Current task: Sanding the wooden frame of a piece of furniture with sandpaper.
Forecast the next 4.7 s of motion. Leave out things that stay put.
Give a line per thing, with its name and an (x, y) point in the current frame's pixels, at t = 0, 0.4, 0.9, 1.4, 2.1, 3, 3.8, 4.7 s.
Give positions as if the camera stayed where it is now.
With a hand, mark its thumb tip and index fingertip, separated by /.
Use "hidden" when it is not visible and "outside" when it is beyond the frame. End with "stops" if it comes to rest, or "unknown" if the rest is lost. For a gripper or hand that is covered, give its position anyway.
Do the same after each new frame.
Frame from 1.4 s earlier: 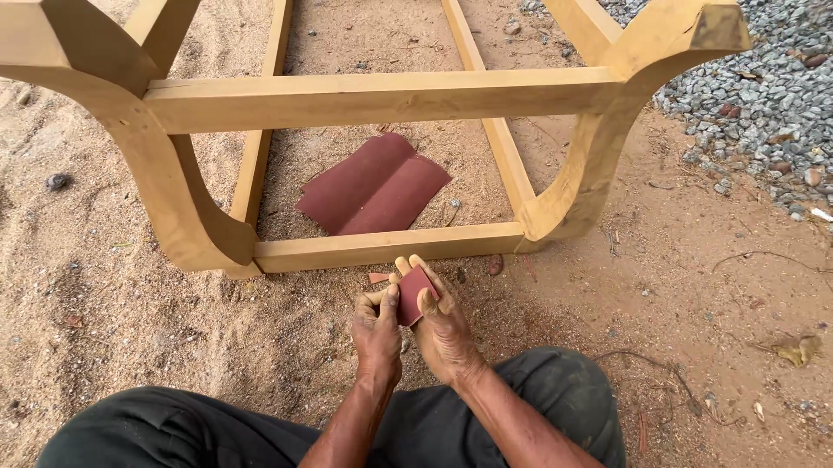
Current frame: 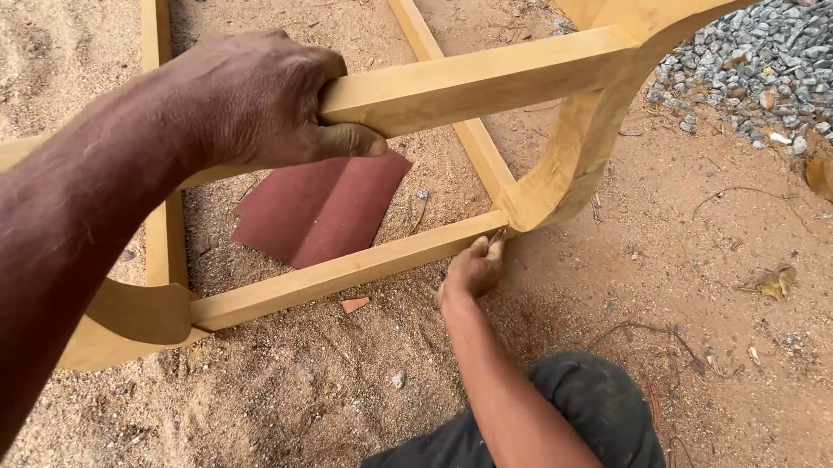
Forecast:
small folded red sandpaper piece: (496, 237) (488, 234) (439, 245) (479, 233) (435, 242) (449, 242) (412, 252) (440, 253)
left hand: (368, 155)/(316, 113) (379, 151)/(358, 98) (469, 126)/(442, 85) (472, 135)/(442, 81) (468, 136)/(443, 75) (464, 137)/(438, 76) (467, 128)/(433, 77) (469, 140)/(435, 78)
right hand: (487, 241)/(493, 226) (475, 231)/(500, 232) (424, 245)/(458, 244) (466, 221)/(504, 236) (405, 233)/(454, 244) (435, 221)/(465, 245) (388, 239)/(430, 252) (431, 233)/(454, 253)

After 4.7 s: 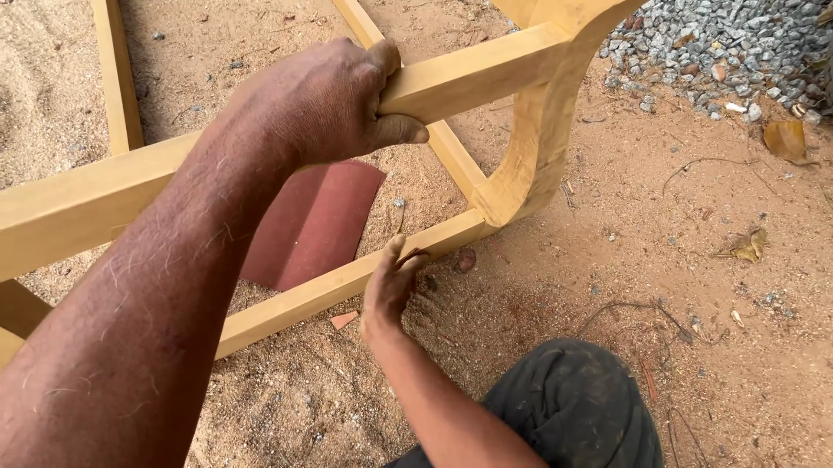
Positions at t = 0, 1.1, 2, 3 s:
small folded red sandpaper piece: (413, 256) (450, 246) (437, 248) (390, 270)
right hand: (400, 238)/(428, 255) (430, 228)/(463, 245) (420, 224)/(451, 247) (375, 258)/(406, 271)

